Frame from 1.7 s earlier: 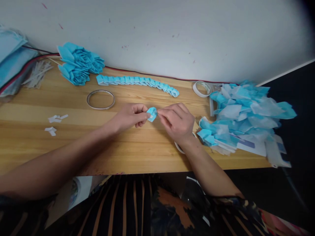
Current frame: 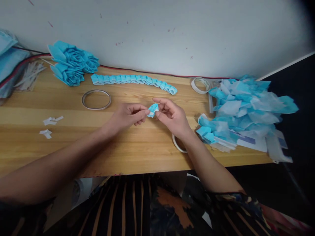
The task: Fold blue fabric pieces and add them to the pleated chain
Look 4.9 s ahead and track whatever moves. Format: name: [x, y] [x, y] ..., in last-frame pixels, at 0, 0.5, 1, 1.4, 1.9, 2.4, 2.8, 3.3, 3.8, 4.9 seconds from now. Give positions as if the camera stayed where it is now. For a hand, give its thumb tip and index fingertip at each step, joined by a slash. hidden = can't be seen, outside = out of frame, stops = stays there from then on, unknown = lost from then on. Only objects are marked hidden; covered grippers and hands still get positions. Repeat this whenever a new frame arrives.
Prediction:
small folded blue fabric piece: [153, 110] [152, 112] [149, 116] [151, 115] [152, 111] [152, 109] [153, 111] [153, 109] [153, 110] [152, 112]

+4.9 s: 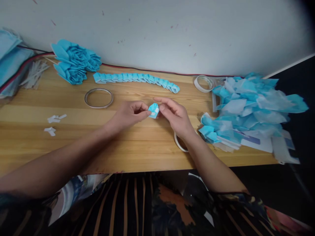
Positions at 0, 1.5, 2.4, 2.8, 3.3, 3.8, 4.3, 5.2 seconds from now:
right hand: [158, 106]/[153, 100] [155, 108]/[159, 114] [153, 112]/[158, 118] [158, 110]/[156, 104] [225, 85]/[226, 78] [223, 105]/[217, 104] [237, 103]/[234, 103] [232, 88]/[231, 86]

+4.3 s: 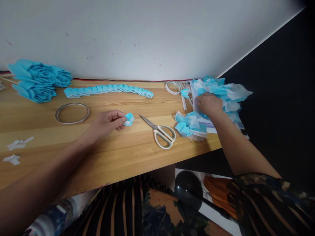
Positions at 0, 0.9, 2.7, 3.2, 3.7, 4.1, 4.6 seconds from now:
wooden chopstick: hidden hidden [19, 160] [125, 143] [169, 136] [157, 102] [153, 102]
wooden chopstick: hidden hidden hidden [95, 187] [157, 145] [149, 107] [148, 103]
left hand: [130, 120]/[126, 123] [129, 119]/[126, 123] outside/[35, 198] unknown
right hand: [199, 100]/[198, 101] [194, 89]/[194, 88] unknown

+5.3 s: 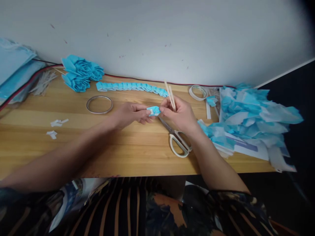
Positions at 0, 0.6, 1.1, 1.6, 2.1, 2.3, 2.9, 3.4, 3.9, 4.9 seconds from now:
small folded blue fabric piece: [154, 111] [147, 105] [146, 105] [142, 101] [147, 104] [149, 106] [149, 108] stops
wooden chopstick: [173, 103] [174, 110] [175, 111] [177, 108] [177, 109] stops
wooden chopstick: [170, 100] [181, 111] [180, 110] [184, 110] [212, 103] stops
left hand: [155, 113]/[154, 116] [148, 104]/[146, 111] [146, 104]/[146, 111] [142, 100]/[141, 109] [146, 103]/[146, 111] [148, 105]/[147, 113] [147, 107]/[147, 113] [147, 107]/[148, 115] [150, 109]/[149, 115] [150, 116]/[148, 116]
right hand: [159, 108]/[161, 107] [164, 107]/[166, 113] [165, 107]/[170, 115] [173, 104]/[174, 111] unknown

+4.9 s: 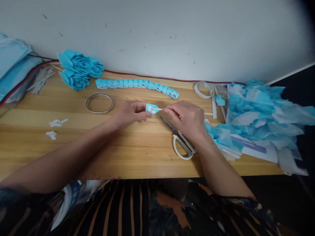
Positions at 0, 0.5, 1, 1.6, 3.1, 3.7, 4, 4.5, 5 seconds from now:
small folded blue fabric piece: [152, 109] [149, 108] [150, 105] [155, 102] [155, 107] [156, 104] [156, 106] stops
wooden chopstick: [182, 111] [184, 108] [201, 104] [202, 98] stops
left hand: [152, 116]/[151, 115] [149, 112]/[147, 115] [152, 111]/[150, 111] [151, 109]/[151, 106] [152, 109]/[148, 113] [151, 111]/[152, 113] [153, 112]/[151, 113] stops
right hand: [165, 109]/[165, 113] [169, 105]/[167, 109] [183, 99]/[178, 94] [163, 102]/[163, 105] [155, 112]/[162, 117] [156, 111]/[163, 117] [156, 113]/[163, 118] [156, 113]/[161, 119] [157, 113]/[161, 119]

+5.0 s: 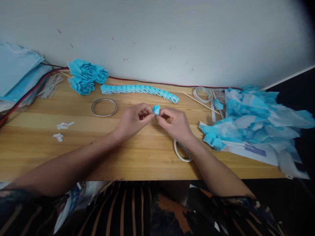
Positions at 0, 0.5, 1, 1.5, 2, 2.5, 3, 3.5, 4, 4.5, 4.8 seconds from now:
left hand: [154, 115]/[151, 117] [152, 115]/[151, 117] [154, 111]/[151, 111] [155, 116]/[151, 118] [154, 118]/[150, 119] [153, 117]/[149, 119] [155, 113]/[150, 117] [154, 115]/[149, 118] [151, 112]/[148, 115] [153, 116]/[152, 117] [154, 116]/[151, 117]

